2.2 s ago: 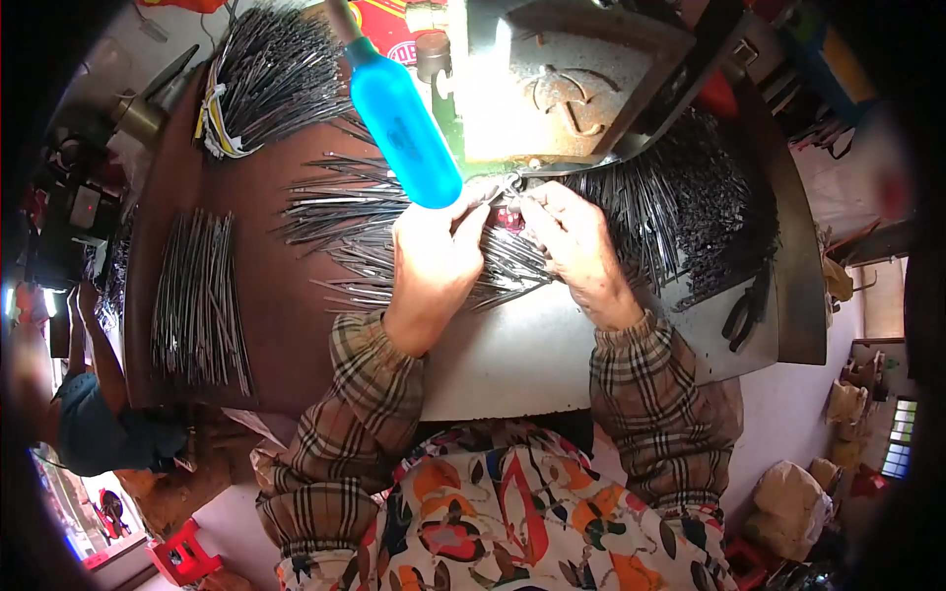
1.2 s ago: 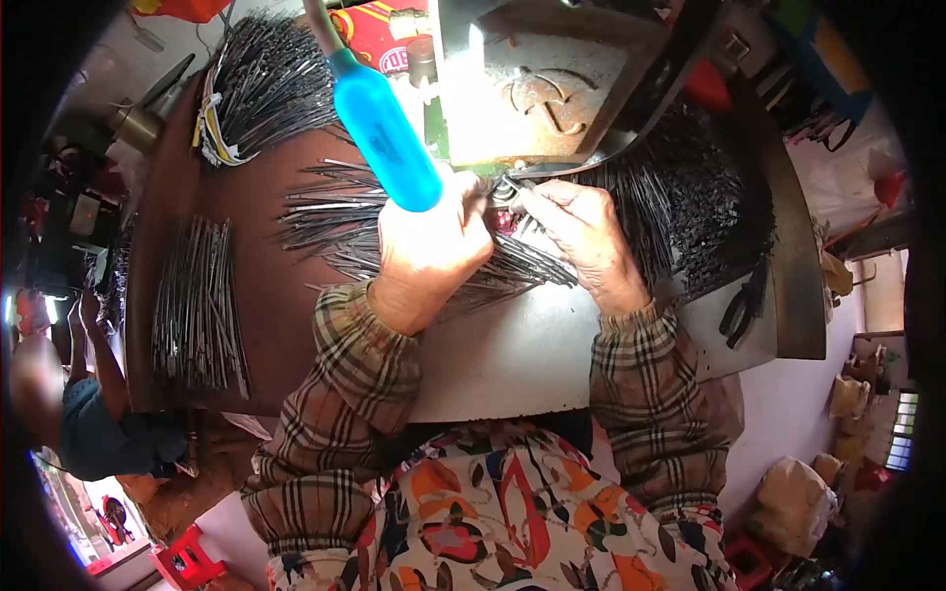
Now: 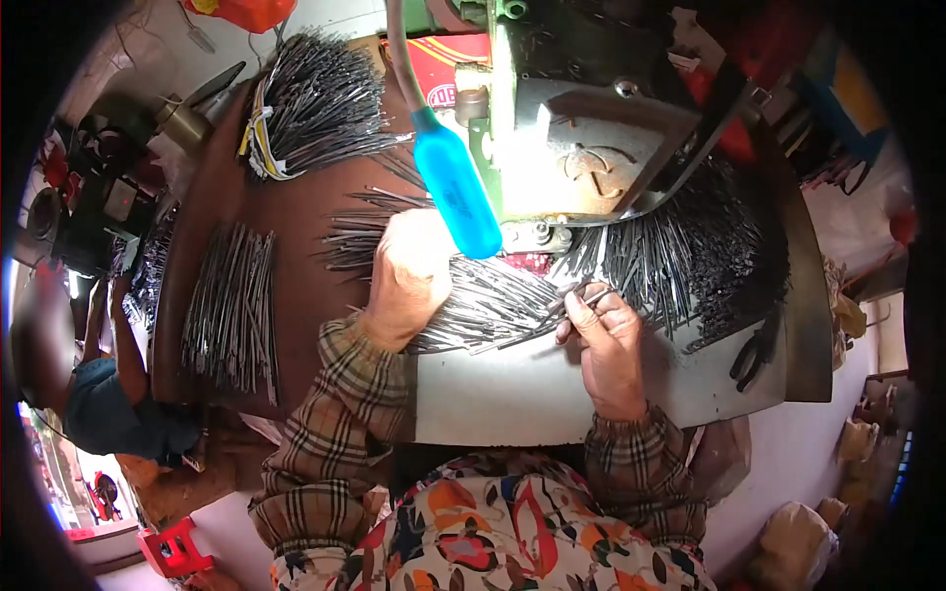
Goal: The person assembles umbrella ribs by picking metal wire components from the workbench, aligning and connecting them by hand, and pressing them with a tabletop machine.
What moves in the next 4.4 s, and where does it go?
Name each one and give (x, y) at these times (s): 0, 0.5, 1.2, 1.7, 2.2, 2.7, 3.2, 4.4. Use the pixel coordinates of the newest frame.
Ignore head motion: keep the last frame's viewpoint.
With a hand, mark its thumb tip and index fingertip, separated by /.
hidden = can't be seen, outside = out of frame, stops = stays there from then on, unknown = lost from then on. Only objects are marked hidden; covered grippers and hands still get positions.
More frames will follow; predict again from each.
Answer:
dark metal umbrella rib assembly: (579, 303) (550, 280) (550, 279) (547, 281) (552, 272) (554, 277) (556, 311) (549, 311)
left hand: (452, 248)/(467, 229) (526, 279)/(533, 256) (528, 265)/(540, 247) (528, 265)/(540, 246) (534, 245)/(543, 229) (536, 260)/(543, 246) (538, 246)/(542, 239) (546, 234)/(546, 231)
right hand: (572, 300)/(567, 305) (549, 266)/(543, 270) (550, 261)/(539, 263) (548, 262)/(538, 263) (554, 245)/(543, 247) (553, 248)/(543, 259) (568, 266)/(567, 274) (550, 254)/(546, 263)

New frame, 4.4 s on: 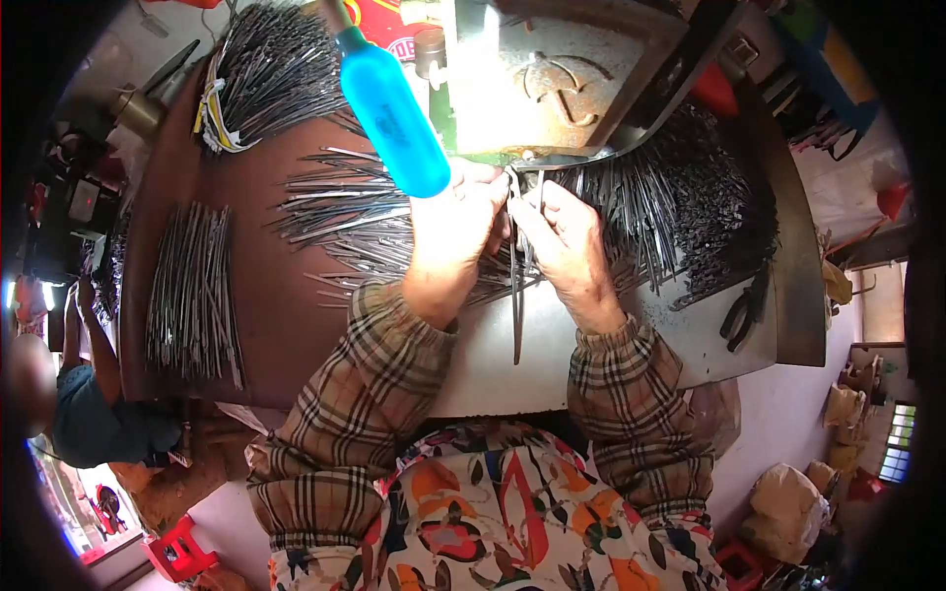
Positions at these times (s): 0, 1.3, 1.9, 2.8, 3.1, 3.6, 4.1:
dark metal umbrella rib assembly: (516, 266) (507, 206) (512, 199) (517, 178) (512, 175) (519, 173) (528, 292)
left hand: (508, 182)/(507, 179) (461, 222)/(460, 208) (476, 212)/(470, 205) (465, 196)/(480, 182) (465, 201)/(471, 180) (469, 188)/(484, 171) (453, 256)/(463, 245)
right hand: (513, 204)/(509, 214) (546, 199)/(531, 197) (554, 190)/(543, 183) (569, 178)/(563, 161) (565, 177)/(557, 165) (583, 165)/(571, 156) (594, 317)/(595, 317)

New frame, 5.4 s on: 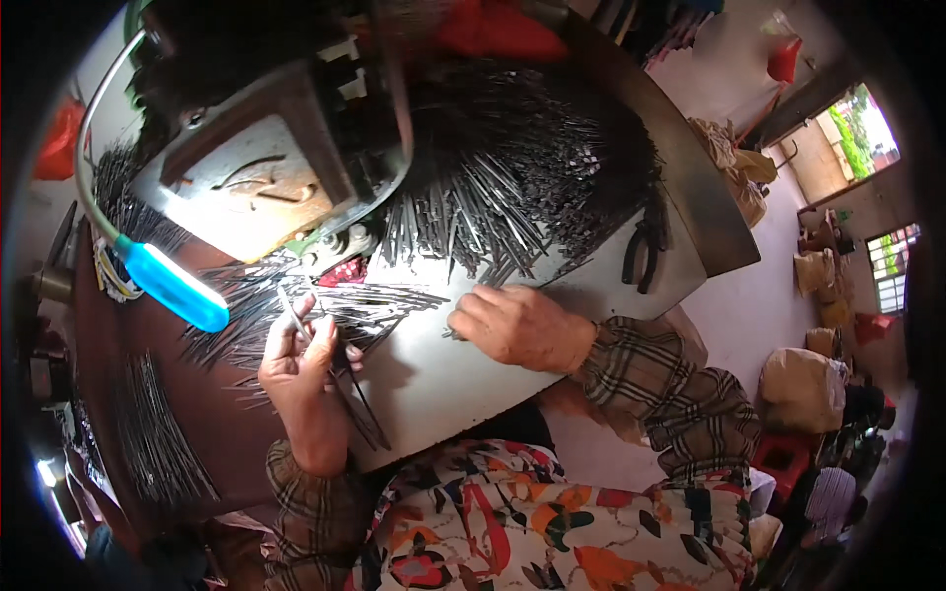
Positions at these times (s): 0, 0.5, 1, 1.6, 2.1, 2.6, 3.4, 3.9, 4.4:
dark metal umbrella rib assembly: (337, 369) (348, 363) (345, 366) (348, 362) (349, 356) (353, 356) (351, 335) (352, 317) (350, 309)
thin hooked metal wire: (455, 335) (459, 375) (420, 370) (412, 356) (378, 355) (382, 355) (377, 337) (363, 338) (359, 338)
left hand: (328, 328)/(311, 297) (337, 307)/(328, 280) (332, 307)/(327, 284) (337, 302)/(331, 274) (343, 299)/(336, 262) (345, 296)/(340, 262) (342, 292)/(350, 271) (356, 333)/(366, 319) (350, 317)/(361, 312)
right hand: (476, 326)/(478, 322) (396, 313)/(400, 296) (429, 376)/(438, 354) (362, 295)/(358, 283) (346, 274)/(344, 281) (348, 274)/(347, 280) (344, 243)/(345, 257) (345, 253)/(345, 267) (338, 248)/(342, 257)

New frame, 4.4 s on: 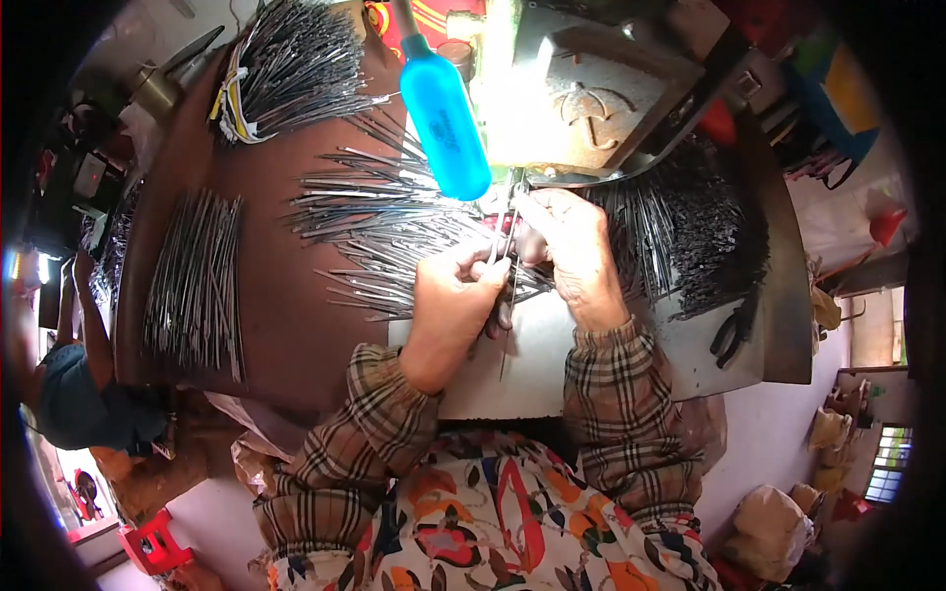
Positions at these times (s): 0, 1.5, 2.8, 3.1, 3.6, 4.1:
dark metal umbrella rib assembly: hidden (492, 307) (531, 328) (541, 325) (525, 270) (514, 262)
left hand: (504, 265)/(513, 266) (228, 282)/(207, 242) (509, 340)/(530, 325) (533, 344)/(550, 325) (510, 268)/(513, 251) (491, 257)/(495, 244)
right hand: (523, 200)/(516, 210) (527, 299)/(536, 289) (622, 261)/(622, 240) (599, 287)/(596, 285) (553, 263)/(549, 249) (534, 247)/(530, 238)

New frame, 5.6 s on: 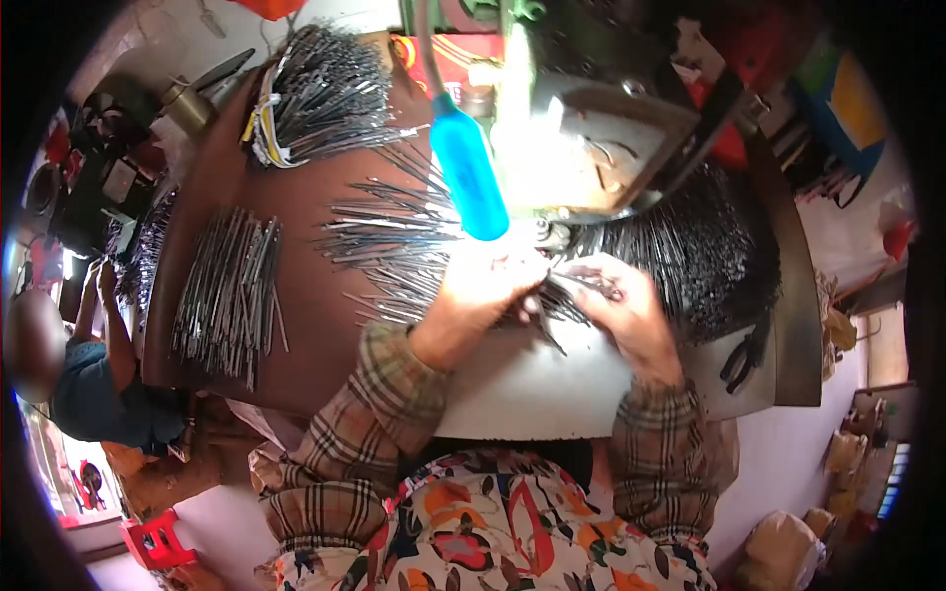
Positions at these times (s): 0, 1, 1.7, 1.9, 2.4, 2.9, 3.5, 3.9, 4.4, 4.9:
dark metal umbrella rib assembly: (559, 279) (572, 306) (546, 278) (546, 278) (548, 275) (548, 268) (548, 270) (543, 310) stops
left hand: (545, 274)/(547, 268) (423, 250)/(451, 219) (517, 280)/(531, 244) (520, 281)/(533, 248) (530, 269)/(542, 236) (533, 258)/(540, 227) (533, 255)/(537, 243) (526, 245)/(530, 238) (521, 236)/(522, 222) (494, 273)/(510, 253)
right hand: (572, 295)/(562, 269) (574, 297)/(568, 300) (540, 262)/(536, 265) (543, 261)/(539, 268) (548, 248)/(545, 258) (553, 237)/(547, 245) (553, 241)/(541, 250) (545, 265)/(545, 265) (554, 256)/(549, 271) (554, 263)/(543, 268)

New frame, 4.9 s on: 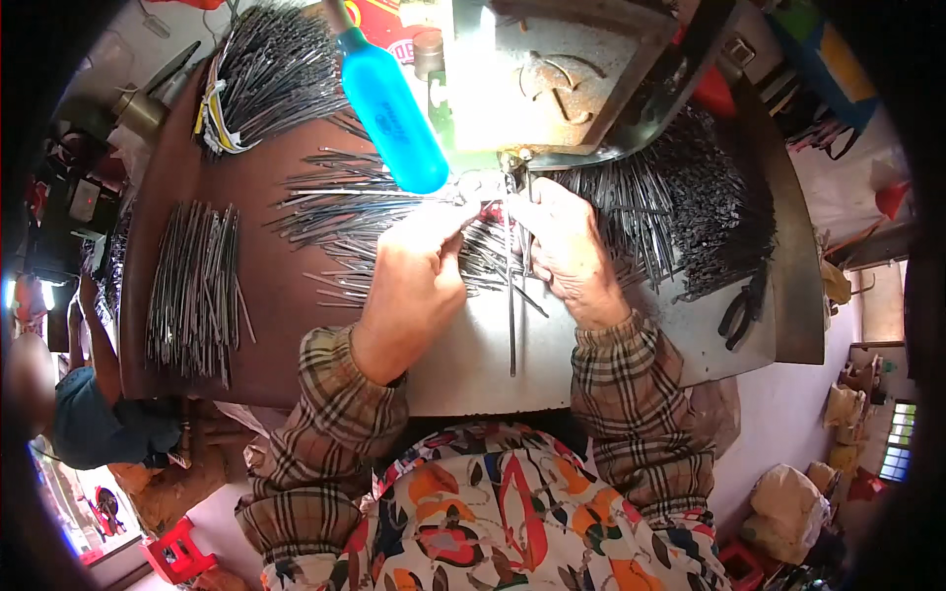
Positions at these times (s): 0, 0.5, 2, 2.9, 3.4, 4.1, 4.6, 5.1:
dark metal umbrella rib assembly: (511, 269) (502, 215) (519, 175) (557, 209) (533, 233) (559, 230) (536, 257) (535, 258)
left hand: (457, 233)/(472, 209) (442, 244)/(448, 227) (465, 187)/(481, 173) (465, 275)/(494, 250) unknown
right hand: (523, 216)/(512, 223) (532, 198)/(517, 196) (565, 174)/(556, 165) (601, 192)/(587, 200) (598, 191)/(588, 206) (603, 205)/(589, 215) (597, 206)/(593, 223) (593, 205)/(590, 222)

